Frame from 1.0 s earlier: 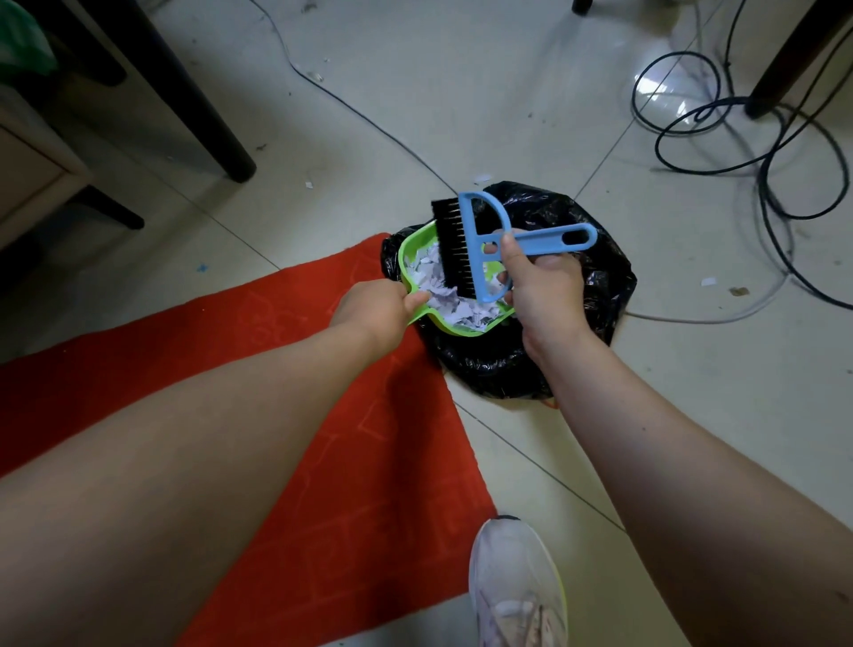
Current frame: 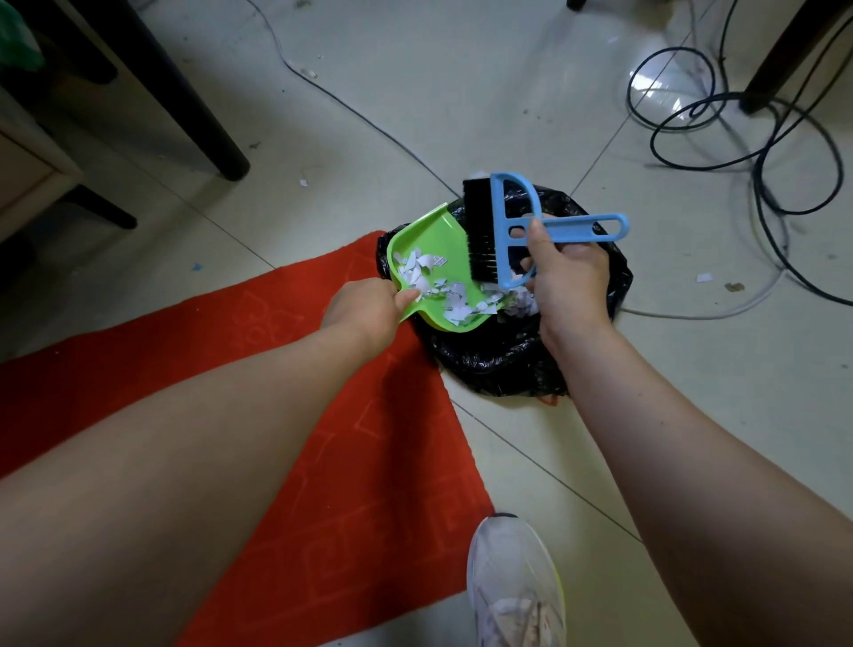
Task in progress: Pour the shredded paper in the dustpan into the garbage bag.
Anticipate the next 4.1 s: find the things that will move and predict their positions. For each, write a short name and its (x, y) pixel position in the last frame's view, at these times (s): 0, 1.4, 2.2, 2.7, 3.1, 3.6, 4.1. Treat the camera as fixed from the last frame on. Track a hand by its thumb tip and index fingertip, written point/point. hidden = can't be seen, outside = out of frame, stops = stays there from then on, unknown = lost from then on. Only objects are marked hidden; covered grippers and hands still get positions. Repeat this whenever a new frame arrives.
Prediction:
green dustpan: (440, 269) (447, 260) (480, 234) (425, 224) (444, 237) (460, 245) (460, 234)
blue hand brush: (520, 231) (549, 256) (543, 250) (560, 260) (469, 235) (452, 249) (461, 241)
pile of shredded white paper: (450, 291) (484, 282) (489, 302) stops
left hand: (413, 281)/(381, 315) (415, 277)/(391, 283) (396, 282)/(398, 279) (394, 259)/(382, 274) (421, 270)/(423, 293) (420, 236)/(470, 284) (464, 297)/(464, 291)
right hand: (532, 220)/(520, 229) (555, 242)/(536, 266) (562, 241)/(551, 251) (596, 253)/(574, 258) (487, 274)/(485, 230) (453, 303)/(457, 266) (446, 275)/(460, 280)

